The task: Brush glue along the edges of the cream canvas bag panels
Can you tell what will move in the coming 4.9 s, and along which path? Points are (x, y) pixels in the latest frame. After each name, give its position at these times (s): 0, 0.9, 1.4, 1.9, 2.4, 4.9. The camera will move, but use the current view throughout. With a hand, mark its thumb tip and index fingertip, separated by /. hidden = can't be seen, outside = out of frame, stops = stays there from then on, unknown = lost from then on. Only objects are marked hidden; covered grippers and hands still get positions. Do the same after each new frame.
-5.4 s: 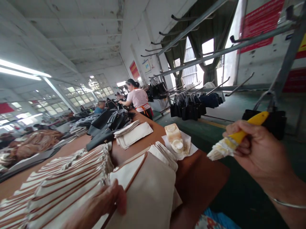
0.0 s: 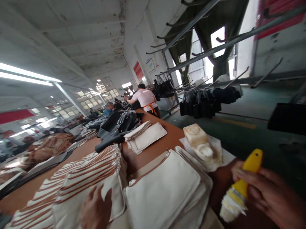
yellow-handled glue brush: (242, 185) (290, 179) (216, 141) (226, 154) (238, 147) outside
cream canvas panel with brown trim: (88, 202) outside stops
cream canvas panel with brown trim: (162, 192) (176, 190) (182, 196) (189, 203) (184, 214) (194, 224)
left hand: (111, 189)/(106, 186) (174, 163)/(171, 167) unknown
right hand: (240, 170)/(239, 179) (286, 163)/(282, 174) (213, 143)/(212, 145) (224, 157)/(222, 158) (235, 145)/(234, 150) outside

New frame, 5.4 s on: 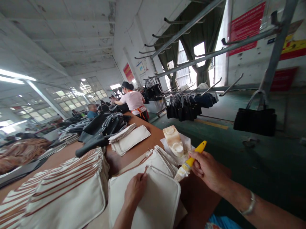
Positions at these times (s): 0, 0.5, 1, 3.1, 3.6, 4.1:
yellow-handled glue brush: (190, 161) (176, 156) (177, 159) hidden hidden (198, 165)
cream canvas panel with brown trim: (146, 200) (171, 194) (184, 200) (59, 209) (76, 190) (94, 177)
cream canvas panel with brown trim: (139, 168) (139, 168) (139, 168) (139, 168) (139, 168) (145, 169)
left hand: (146, 173)/(147, 177) (162, 180)/(165, 174) (169, 186)/(172, 181) (76, 188)/(73, 195) (96, 177)/(94, 175) (149, 157)/(149, 158)
right hand: (189, 151)/(197, 162) (171, 151)/(175, 156) (173, 153)/(179, 161) unknown

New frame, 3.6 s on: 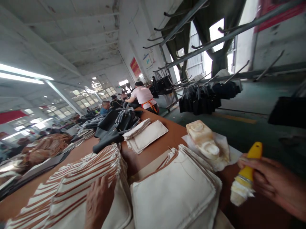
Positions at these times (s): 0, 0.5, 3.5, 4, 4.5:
yellow-handled glue brush: hidden (285, 185) outside (233, 136) (225, 144)
cream canvas panel with brown trim: (98, 207) (120, 197) stops
cream canvas panel with brown trim: (172, 194) (186, 188) hidden hidden (209, 219)
left hand: (117, 179)/(114, 177) (177, 159)/(176, 159) unknown

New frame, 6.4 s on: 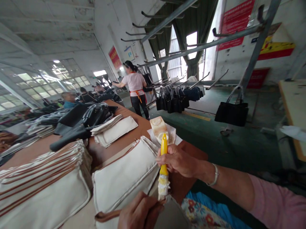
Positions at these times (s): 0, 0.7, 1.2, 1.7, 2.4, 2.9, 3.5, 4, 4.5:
yellow-handled glue brush: (164, 165) (172, 158) (176, 157) (180, 154) (185, 150) (175, 141) (172, 146) (170, 167) (166, 182)
cream canvas panel with brown trim: (153, 216) (134, 223) outside (45, 197) (68, 173) stops
cream canvas panel with brown trim: (124, 173) (124, 173) (124, 173) (124, 173) (132, 163) (150, 178) (153, 187) (149, 189) (135, 218)
left hand: (158, 206)/(158, 205) (143, 208)/(140, 214) (36, 201)/(30, 209) (54, 187)/(55, 187) (136, 146)/(137, 148) (150, 164)/(151, 165) (155, 176)/(155, 175) (146, 183)/(145, 181) (139, 208)/(143, 199)
right hand: (157, 158)/(162, 160) (168, 148)/(172, 155) (173, 147)/(178, 153) unknown

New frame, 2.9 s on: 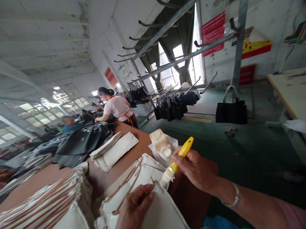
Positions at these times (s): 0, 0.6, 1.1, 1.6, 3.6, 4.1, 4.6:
yellow-handled glue brush: (176, 162) (174, 171) (177, 194) (174, 220) outside (221, 144) (183, 145)
cream canvas panel with brown trim: (155, 213) (161, 227) outside outside hidden hidden (138, 223)
left hand: (155, 193)/(156, 192) (161, 209)/(162, 206) (152, 221)/(151, 218) outside unknown
right hand: (173, 156)/(175, 163) (170, 166)/(174, 175) (172, 204)/(168, 200) (168, 222)/(164, 227) outside (223, 133)/(217, 142) (181, 144)/(181, 148)

